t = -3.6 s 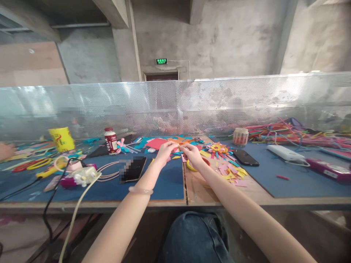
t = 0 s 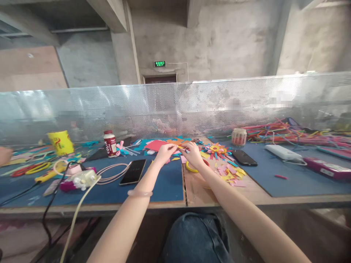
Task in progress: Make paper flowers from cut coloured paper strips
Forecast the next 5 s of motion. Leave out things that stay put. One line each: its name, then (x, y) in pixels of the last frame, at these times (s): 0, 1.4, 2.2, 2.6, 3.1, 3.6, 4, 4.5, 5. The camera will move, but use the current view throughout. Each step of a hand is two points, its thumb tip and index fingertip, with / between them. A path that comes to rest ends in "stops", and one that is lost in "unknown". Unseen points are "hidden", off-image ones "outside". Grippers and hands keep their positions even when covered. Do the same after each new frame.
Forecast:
left hand: (178, 147)/(180, 148) (179, 147)/(180, 147) (180, 148)/(182, 146) (181, 151)/(182, 150) (179, 147)/(179, 147) (178, 149)/(178, 152) (178, 151)/(175, 156) stops
right hand: (180, 149)/(181, 148) (182, 148)/(181, 150) (183, 149)/(182, 150) (183, 151)/(182, 153) (182, 149)/(181, 153) (181, 152)/(179, 150) (180, 155)/(180, 156) stops

